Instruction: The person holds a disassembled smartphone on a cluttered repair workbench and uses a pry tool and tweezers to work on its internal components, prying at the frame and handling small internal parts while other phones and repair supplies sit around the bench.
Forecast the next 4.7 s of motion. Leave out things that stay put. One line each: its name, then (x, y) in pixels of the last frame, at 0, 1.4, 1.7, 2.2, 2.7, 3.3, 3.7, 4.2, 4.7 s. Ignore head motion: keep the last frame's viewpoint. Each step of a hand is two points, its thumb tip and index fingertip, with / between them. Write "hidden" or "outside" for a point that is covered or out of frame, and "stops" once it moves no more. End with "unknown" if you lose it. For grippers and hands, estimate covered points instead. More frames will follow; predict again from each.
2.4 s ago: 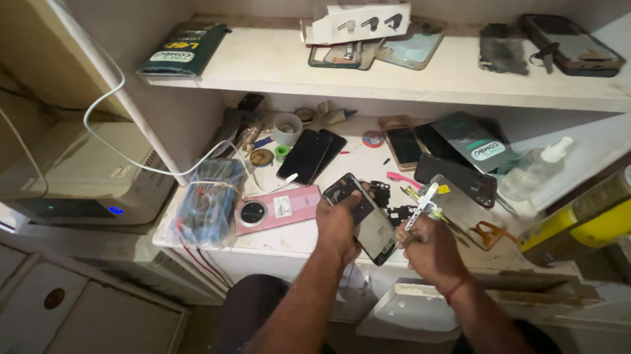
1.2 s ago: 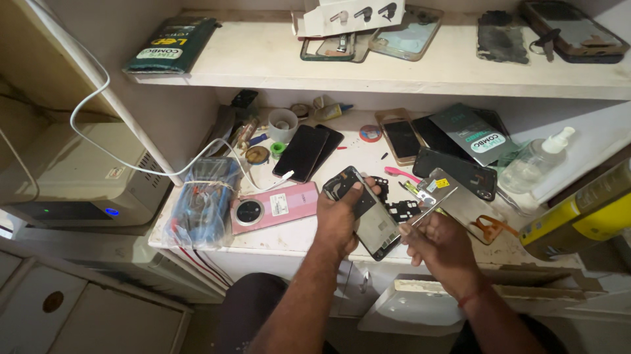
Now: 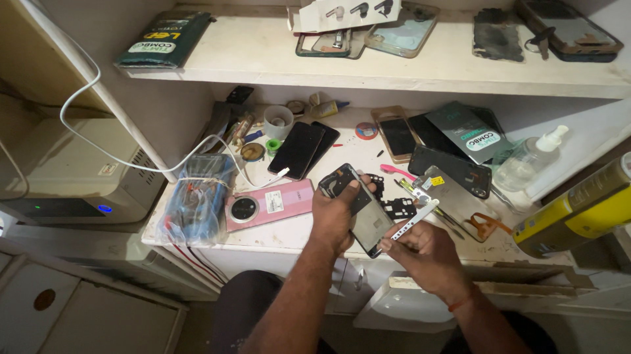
thin metal pry tool: (410, 223) (411, 226) (411, 225) (417, 224) (425, 223) (433, 215) (433, 213) (431, 213) (422, 213)
right hand: (385, 245)/(386, 238) (385, 247)/(386, 239) (387, 246)/(388, 241) (392, 244)/(394, 237) (398, 237)/(402, 230) (410, 231)/(410, 225) (407, 227)/(410, 217) (409, 226)/(409, 222) (401, 229)/(403, 225)

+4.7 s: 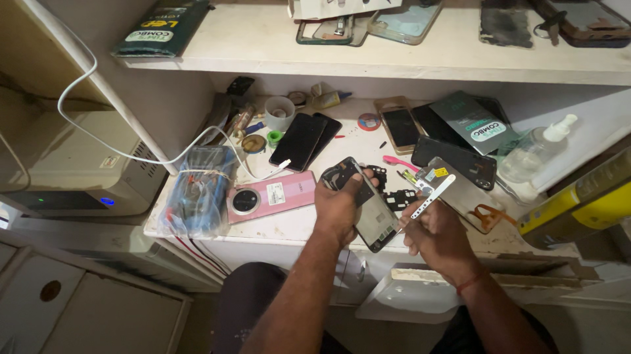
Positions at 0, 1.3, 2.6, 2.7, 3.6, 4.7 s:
thin metal pry tool: (425, 205) (433, 194) (430, 195) (428, 197) (441, 240) (434, 271)
right hand: (404, 221)/(405, 217) (408, 206)/(416, 209) (407, 211)/(414, 207) (405, 209)/(413, 207) (408, 230)/(414, 234) (408, 248)/(411, 249)

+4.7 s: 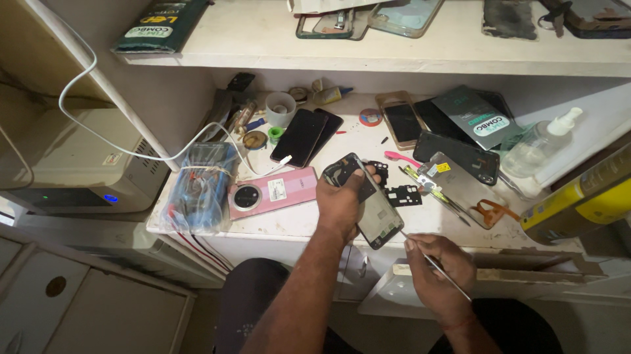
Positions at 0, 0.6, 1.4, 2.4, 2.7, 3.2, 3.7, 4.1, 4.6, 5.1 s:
thin metal pry tool: (436, 266) (438, 266) (441, 259) (437, 262) (441, 260) (431, 267) (447, 253) (459, 209) (440, 187) (416, 179)
right hand: (410, 244)/(413, 245) (406, 248)/(411, 248) (411, 245)/(414, 243) (407, 250)/(408, 249) (412, 246)/(412, 244) (397, 257)/(402, 259) (418, 236)/(423, 238) (429, 206)/(430, 208) (414, 197)/(418, 198) (398, 196)/(408, 195)

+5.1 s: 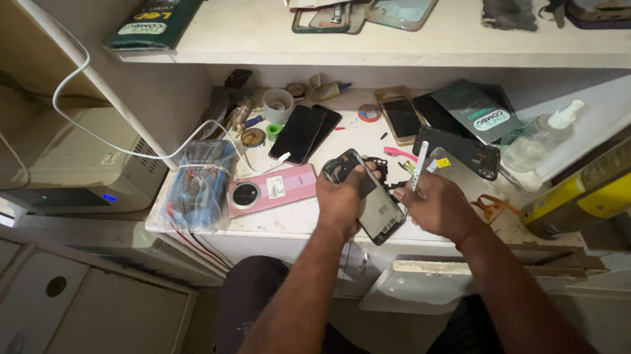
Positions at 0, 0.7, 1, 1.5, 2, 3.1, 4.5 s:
thin metal pry tool: (416, 175) (426, 192) (425, 193) (423, 203) (440, 197) (435, 194) (417, 265)
right hand: (398, 192)/(408, 191) (406, 200)/(412, 212) (400, 201)/(407, 215) (398, 212)/(404, 224) (412, 203)/(417, 216) (410, 200)/(413, 212) (393, 263)/(392, 257)

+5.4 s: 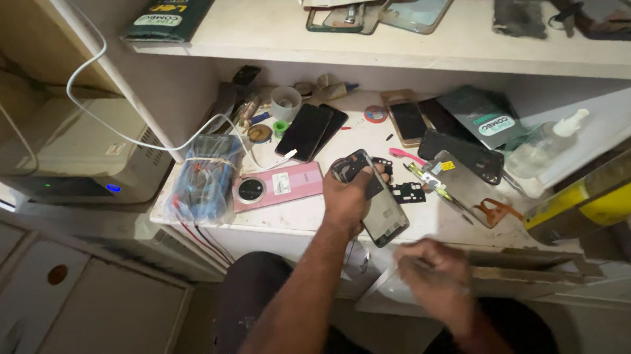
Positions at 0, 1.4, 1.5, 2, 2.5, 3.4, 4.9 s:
thin metal pry tool: (432, 271) (442, 253) (439, 247) (436, 242) (432, 255) (389, 271) (457, 220)
right hand: (402, 258)/(401, 259) (409, 249)/(406, 244) (407, 246)/(405, 242) (404, 245)/(401, 242) (400, 248)/(395, 245) (386, 278)/(381, 244) (439, 215)/(426, 223)

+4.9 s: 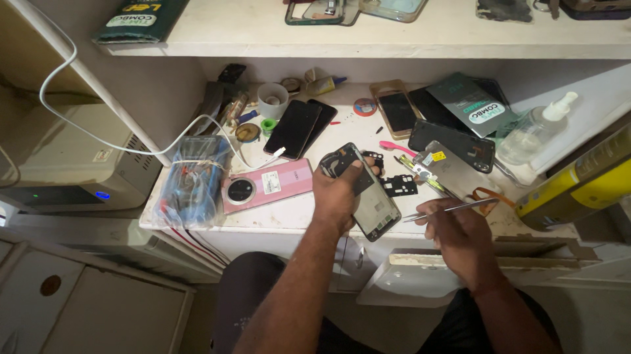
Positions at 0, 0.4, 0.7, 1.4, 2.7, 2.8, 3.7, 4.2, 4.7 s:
thin metal pry tool: (452, 209) (449, 208) (446, 206) (434, 189) (445, 233) (442, 241) (397, 312) (451, 243) (450, 237)
right hand: (433, 206)/(421, 214) (431, 205)/(419, 212) (431, 205)/(420, 216) (420, 199)/(412, 208) (422, 231)/(413, 229) (413, 236)/(406, 227) (387, 283)/(378, 258) (424, 237)/(428, 226) (425, 231)/(427, 223)

